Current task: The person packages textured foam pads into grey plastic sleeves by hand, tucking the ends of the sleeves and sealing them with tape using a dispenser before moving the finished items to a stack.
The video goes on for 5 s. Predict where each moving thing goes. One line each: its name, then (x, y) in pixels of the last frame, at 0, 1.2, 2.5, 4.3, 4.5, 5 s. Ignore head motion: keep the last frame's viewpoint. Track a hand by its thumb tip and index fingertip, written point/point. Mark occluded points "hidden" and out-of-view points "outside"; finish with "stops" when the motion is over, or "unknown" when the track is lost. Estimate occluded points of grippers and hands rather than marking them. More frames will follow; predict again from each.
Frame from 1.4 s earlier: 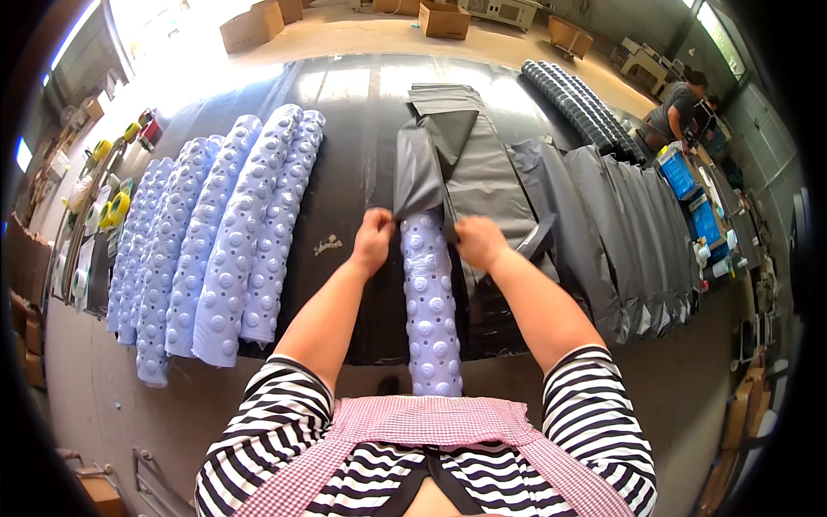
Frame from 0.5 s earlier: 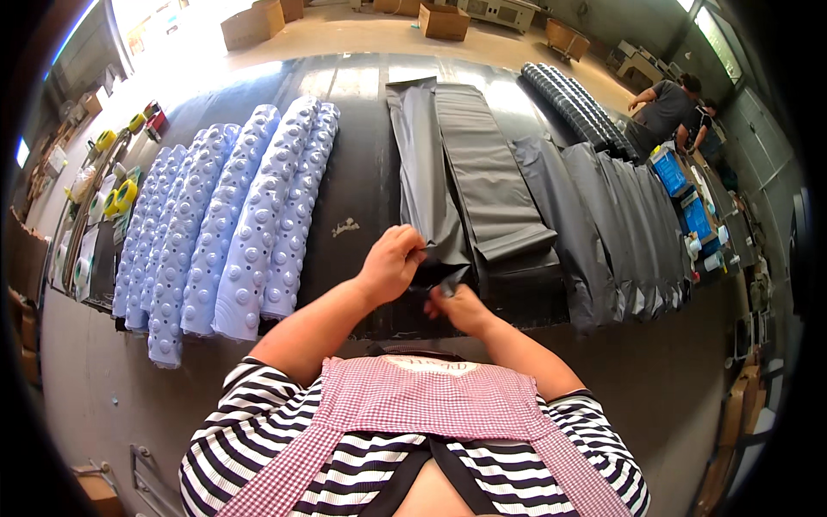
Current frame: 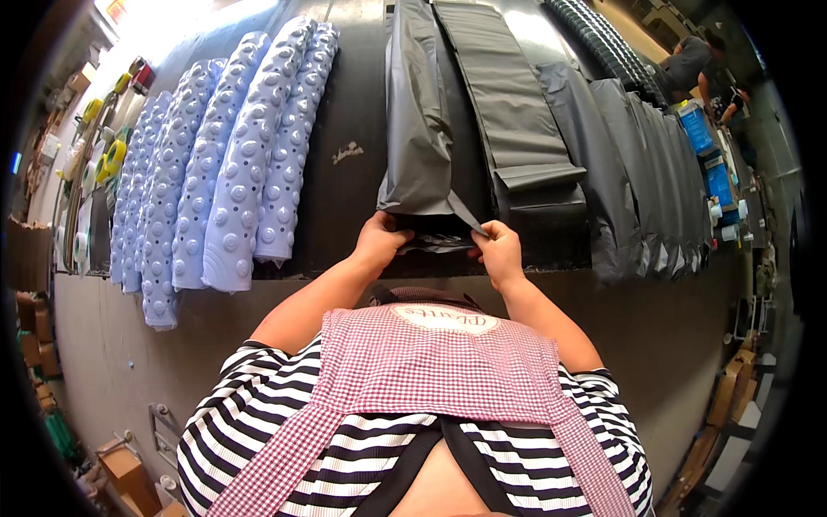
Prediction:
grey plastic sleeve: (417, 114) (416, 163) (431, 148) (421, 103) (431, 116) (526, 135)
left hand: (413, 232)/(404, 218) (433, 288)/(435, 280) (382, 239)/(386, 232) (420, 167)/(396, 142) (419, 157)/(406, 152) (519, 136)/(513, 127)
right hand: (475, 232)/(475, 232) (470, 294)/(466, 292) (490, 227)/(484, 225) (417, 177)/(449, 150) (429, 189)/(467, 157) (568, 252)/(586, 191)

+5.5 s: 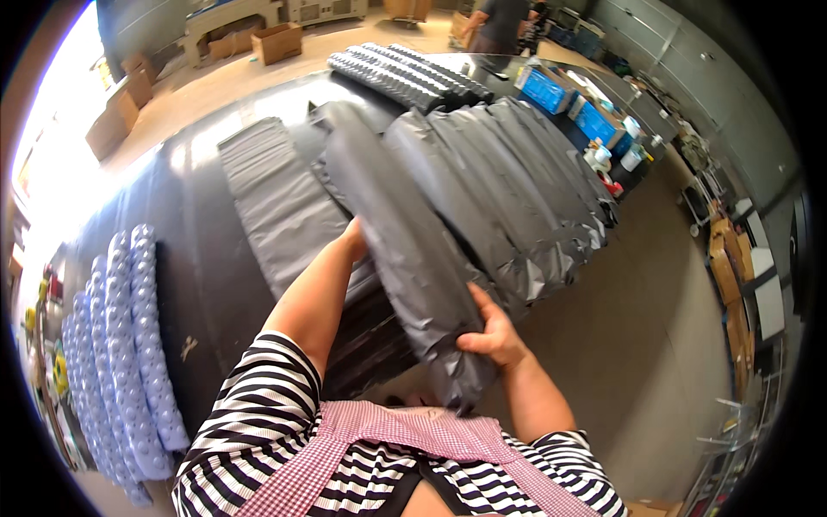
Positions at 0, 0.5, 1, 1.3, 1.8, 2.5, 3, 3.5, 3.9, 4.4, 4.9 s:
grey plastic sleeve: (401, 239) (412, 239) (379, 231) (384, 229) (384, 231) (392, 225) stops
stack of flat grey plastic sleeves: (287, 220) (287, 220) (297, 242) (292, 238) (262, 252) (193, 300) (140, 295) (141, 308) (111, 355) stops
rolled light blue textured pad: (123, 355) (123, 355) (123, 355) (123, 355) (123, 355) (123, 355) (123, 355) (126, 373) (149, 365) (257, 310) (278, 386)
left hand: (384, 216)/(389, 205) (403, 223)/(412, 212) (284, 263)/(252, 273) (287, 249)/(279, 251) (264, 297)/(238, 279) (222, 378)/(209, 348) (188, 401)/(176, 380) (142, 420)/(122, 389) (149, 399)/(145, 365) (206, 358)/(207, 352) (219, 369)/(220, 357)
right hand: (460, 345)/(461, 284) (481, 324)/(474, 269) (420, 309)/(422, 254) (422, 307)/(425, 252) (419, 299)/(427, 246) (243, 238)/(256, 210) (196, 253)/(198, 223) (238, 398)/(206, 372) (183, 358)/(184, 336) (252, 341)/(255, 322) (327, 489)/(323, 441)

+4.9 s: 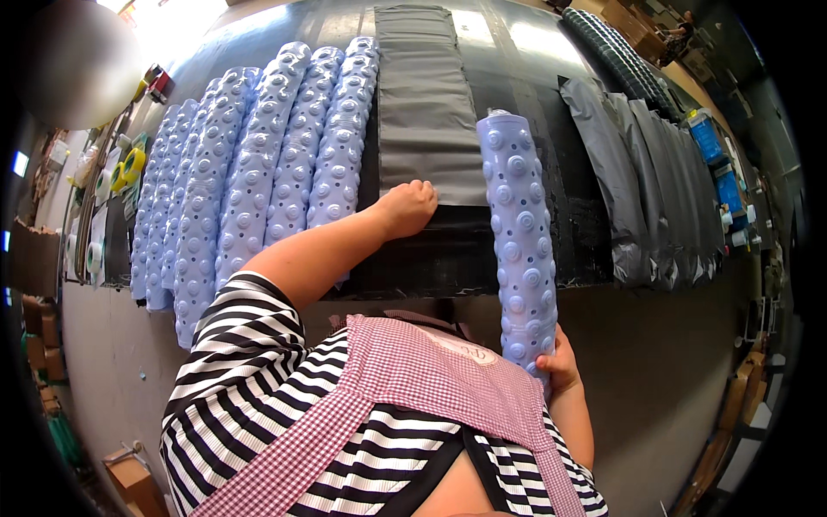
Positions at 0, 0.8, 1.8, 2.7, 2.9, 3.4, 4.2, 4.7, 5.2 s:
rolled light blue textured pad: (522, 246) (479, 248) (477, 191) (546, 221) hidden hidden hidden hidden hidden
grey plastic sleeve: (426, 116) (426, 86) (482, 53) (547, 128) (539, 140) (525, 169) (522, 162) (532, 153) (535, 139)
left hand: (423, 207)/(427, 196) (445, 148)/(447, 140) (460, 85)/(464, 82) (536, 196)/(535, 199) (511, 234)/(512, 213) (477, 289)/(465, 286) (372, 360)/(366, 347) (485, 245)/(493, 239) (502, 215)/(497, 224)
right hand: (540, 362)/(529, 316) (500, 356)/(517, 306) (506, 101)/(507, 104) (554, 251)/(541, 249) (544, 282)/(535, 288) (548, 293)/(548, 301) (564, 288)/(559, 282) (556, 249)/(556, 245) (569, 220)/(558, 227)

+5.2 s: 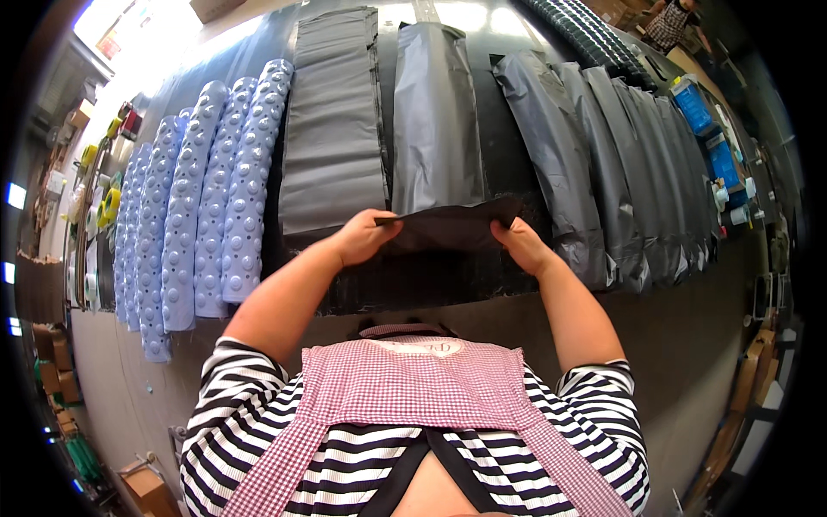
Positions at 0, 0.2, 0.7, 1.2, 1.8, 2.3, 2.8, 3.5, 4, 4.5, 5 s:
grey plastic sleeve: (437, 136) (440, 141) (440, 141) (437, 141) (437, 147) (439, 144) (439, 145) (439, 142) (508, 150) (522, 161) (523, 162)
rolled light blue textured pad: (251, 177) (251, 177) (251, 177) (251, 177) (251, 177) (251, 177) (251, 177) (251, 177) (251, 177) (250, 167) (253, 201)
left hand: (401, 226)/(401, 235) (402, 218)/(407, 235) (429, 249)/(423, 242) (453, 232)/(465, 203) (399, 199)/(409, 208) (413, 203)/(420, 203) (404, 203)/(422, 195) (448, 222)/(421, 184) (516, 263)/(507, 213) (264, 246)/(231, 215) (264, 280)/(239, 239)
right hand: (489, 221)/(478, 230) (509, 213)/(502, 236) (503, 204)/(517, 204) (470, 238)/(477, 207) (456, 241)/(462, 213) (444, 244)/(442, 221) (445, 246)/(437, 231) (452, 210)/(471, 178) (521, 235)/(539, 187) (536, 231)/(556, 192) (465, 224)/(473, 196)

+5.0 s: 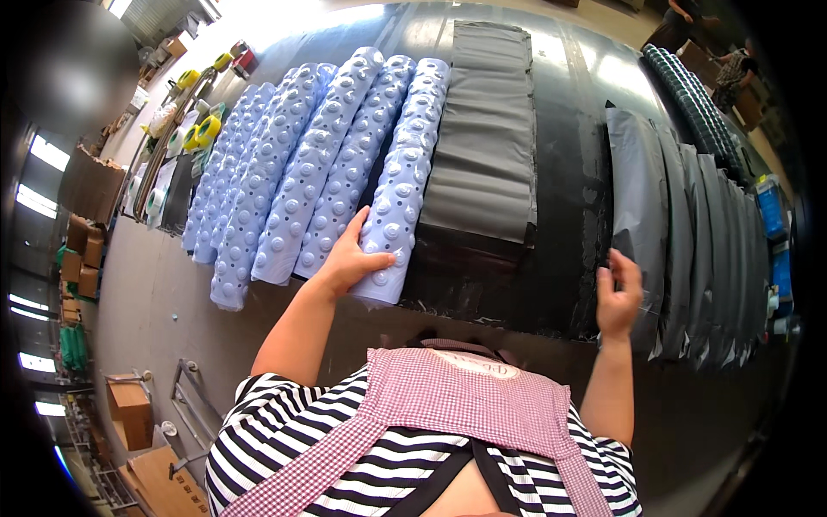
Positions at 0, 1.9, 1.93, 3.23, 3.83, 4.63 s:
rolled light blue textured pad: (404, 178) (507, 300) (509, 300) (489, 339) hidden hidden
grey plastic sleeve: hidden (498, 127) (499, 126) (545, 192) (573, 233) (563, 228)
left hand: (393, 261)/(369, 211) (491, 195)/(493, 191) (491, 194)/(495, 189) (483, 302)/(485, 301) (512, 358)/(514, 356) (505, 352)/(514, 339)
right hand: (601, 271)/(614, 249) (489, 408)/(529, 376) (490, 405)/(529, 373) (519, 341)/(519, 334) (529, 365)/(522, 359) (525, 374)/(519, 364)

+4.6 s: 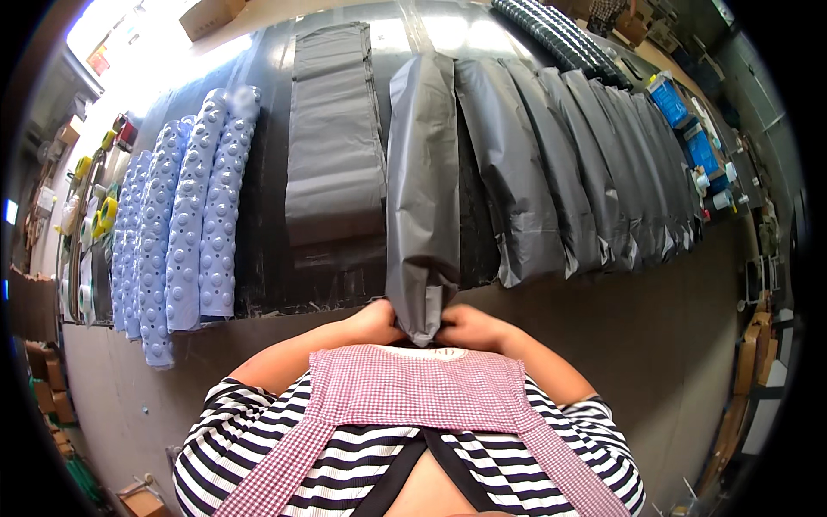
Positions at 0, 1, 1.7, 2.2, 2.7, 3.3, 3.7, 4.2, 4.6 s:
grey plastic sleeve: (423, 187) (417, 202) (418, 195) (425, 188) (419, 172) (432, 175) (432, 174) (436, 163) (475, 152)
left hand: (411, 322)/(417, 307) (370, 300)/(361, 311) (439, 317)/(442, 312) (292, 357)/(297, 345) (373, 267)/(379, 263) (407, 255)/(405, 265) (412, 249)/(396, 265) (446, 209)/(412, 177) (495, 200)/(467, 175)
right hand: (439, 336)/(432, 329) (448, 320)/(444, 321) (453, 320)/(449, 323) (480, 296)/(479, 284) (452, 273)/(448, 268) (487, 256)/(484, 259) (471, 247)/(478, 260) (434, 259)/(463, 201) (485, 249)/(503, 196)

